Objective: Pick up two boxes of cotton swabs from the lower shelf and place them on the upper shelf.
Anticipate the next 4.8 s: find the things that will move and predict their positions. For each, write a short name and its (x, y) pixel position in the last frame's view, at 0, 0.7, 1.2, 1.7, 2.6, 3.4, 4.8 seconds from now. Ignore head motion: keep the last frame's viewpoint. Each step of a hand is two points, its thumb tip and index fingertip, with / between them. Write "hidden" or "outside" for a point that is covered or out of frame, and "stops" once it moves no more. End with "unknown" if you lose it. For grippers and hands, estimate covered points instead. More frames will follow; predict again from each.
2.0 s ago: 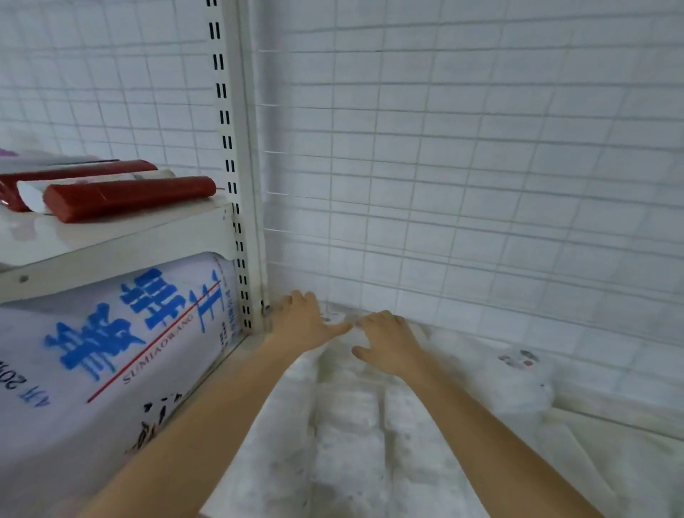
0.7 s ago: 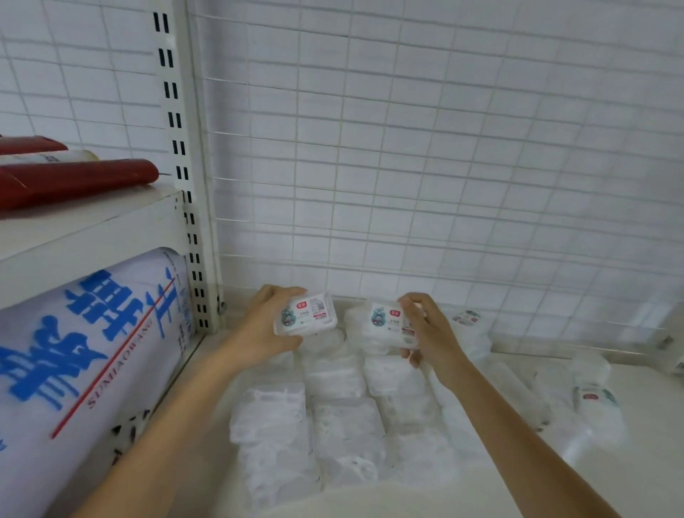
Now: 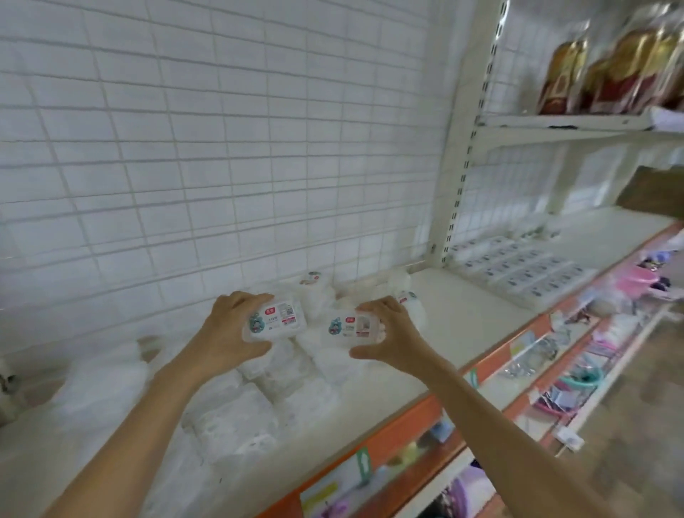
clear cotton swab box: (274, 319) (312, 324) (366, 323) (380, 326) (398, 334) (535, 281) (496, 232)
clear cotton swab box: (353, 326) (401, 344) (473, 347) (509, 341) (491, 353) (652, 310) (521, 229)
left hand: (271, 344)/(273, 292) (307, 349)/(310, 298) (360, 351)/(362, 302) (375, 345)/(377, 299) (398, 354)/(398, 306) (533, 300)/(526, 264) (502, 237)/(485, 224)
right hand: (348, 353)/(356, 308) (399, 368)/(407, 320) (469, 373)/(480, 324) (501, 366)/(514, 319) (489, 372)/(499, 329) (646, 329)/(660, 293) (525, 237)/(514, 222)

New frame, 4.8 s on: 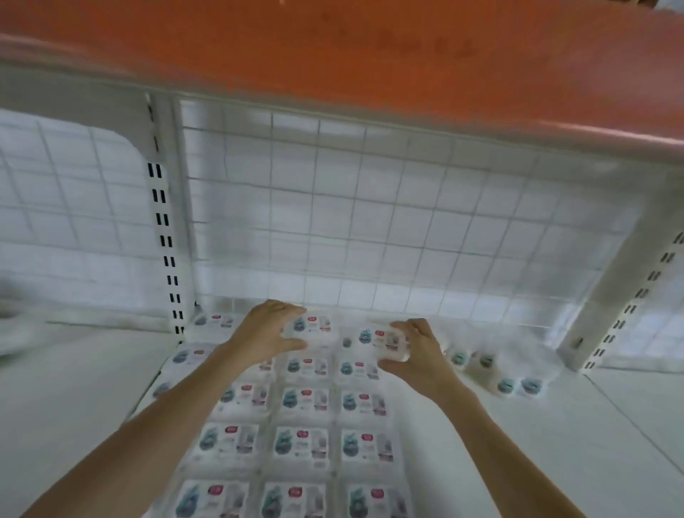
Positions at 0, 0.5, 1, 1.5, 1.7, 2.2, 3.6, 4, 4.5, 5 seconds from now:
clear cotton swab box: (378, 341) (361, 335) stops
left hand: (311, 339)/(308, 302) (305, 341)/(300, 313) (307, 341)/(295, 306) (246, 436)/(243, 410) outside unknown
right hand: (378, 362)/(389, 323) (359, 346)/(366, 326) (360, 340)/(377, 313) (417, 464)/(424, 411) outside/(427, 498) outside outside outside outside outside

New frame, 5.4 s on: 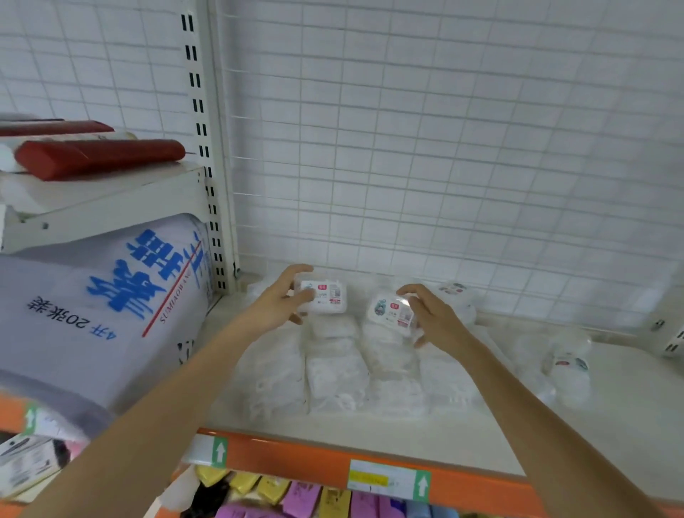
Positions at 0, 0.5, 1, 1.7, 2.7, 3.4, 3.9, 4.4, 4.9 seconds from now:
clear cotton swab box: (323, 296) (308, 294) (315, 307) (604, 452) outside outside outside outside outside
clear cotton swab box: (392, 312) (403, 303) (435, 326) outside hidden outside outside outside outside
left hand: (313, 290)/(315, 272) (309, 323)/(296, 280) (308, 330)/(307, 285) (602, 495)/(591, 407) outside outside outside outside outside
right hand: (412, 298)/(398, 296) (399, 301)/(406, 290) (436, 347)/(436, 298) outside unknown

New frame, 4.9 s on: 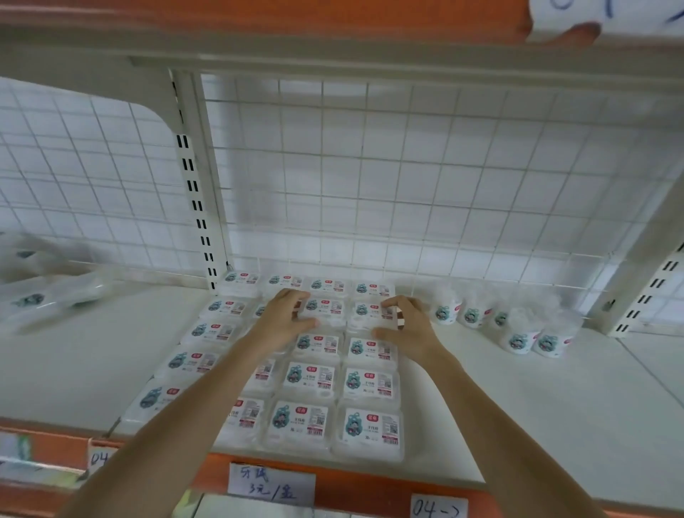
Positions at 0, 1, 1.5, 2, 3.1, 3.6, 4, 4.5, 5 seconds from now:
left hand: (319, 321)/(309, 292) (275, 354)/(276, 328) outside unknown
right hand: (374, 333)/(381, 308) (429, 381)/(440, 347) outside outside outside outside outside outside outside

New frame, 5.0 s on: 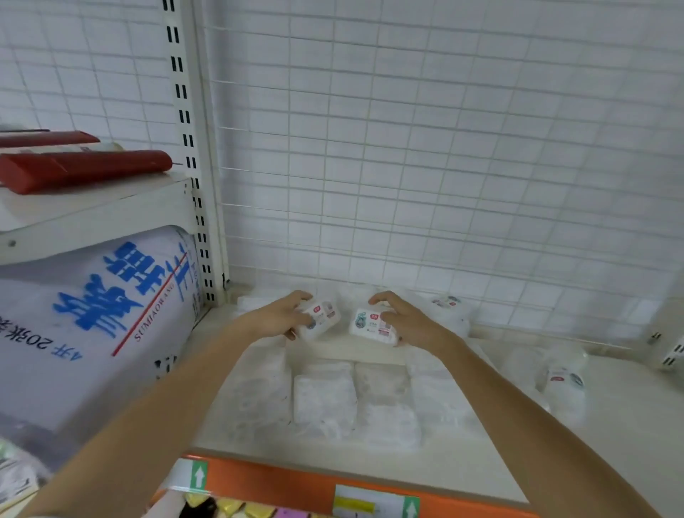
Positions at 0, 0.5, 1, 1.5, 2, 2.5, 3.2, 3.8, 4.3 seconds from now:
clear cotton swab box: (317, 317) (330, 310) (374, 337) (518, 446) outside outside outside outside outside
clear cotton swab box: (375, 325) (403, 324) (471, 360) outside hidden hidden outside outside outside
left hand: (315, 322)/(315, 298) (335, 339)/(326, 296) (370, 364)/(370, 311) (511, 482)/(517, 411) outside outside outside outside outside
right hand: (385, 316)/(368, 306) (400, 354)/(405, 306) (464, 382)/(470, 331) outside unknown

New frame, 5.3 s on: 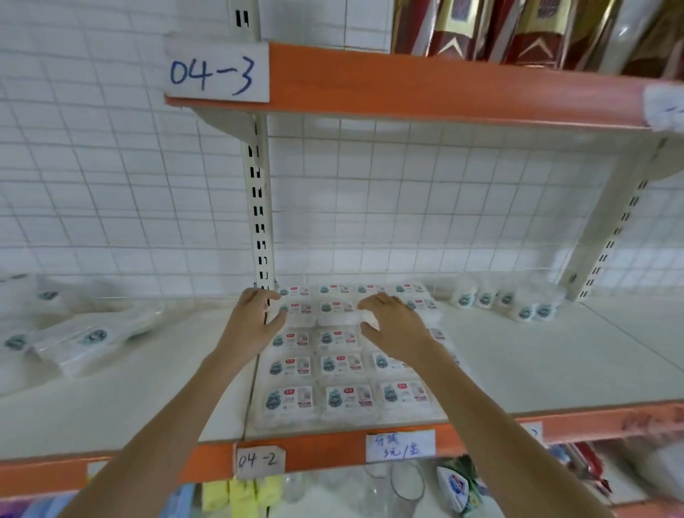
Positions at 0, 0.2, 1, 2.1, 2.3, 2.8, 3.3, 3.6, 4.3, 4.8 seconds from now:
clear cotton swab box: outside outside outside outside outside outside outside (1, 282) outside outside
left hand: (284, 310)/(279, 295) (289, 344)/(287, 326) outside unknown
right hand: (362, 319)/(358, 301) (389, 353)/(384, 328) outside outside outside outside outside/(5, 269) outside/(18, 271) outside outside/(3, 287)

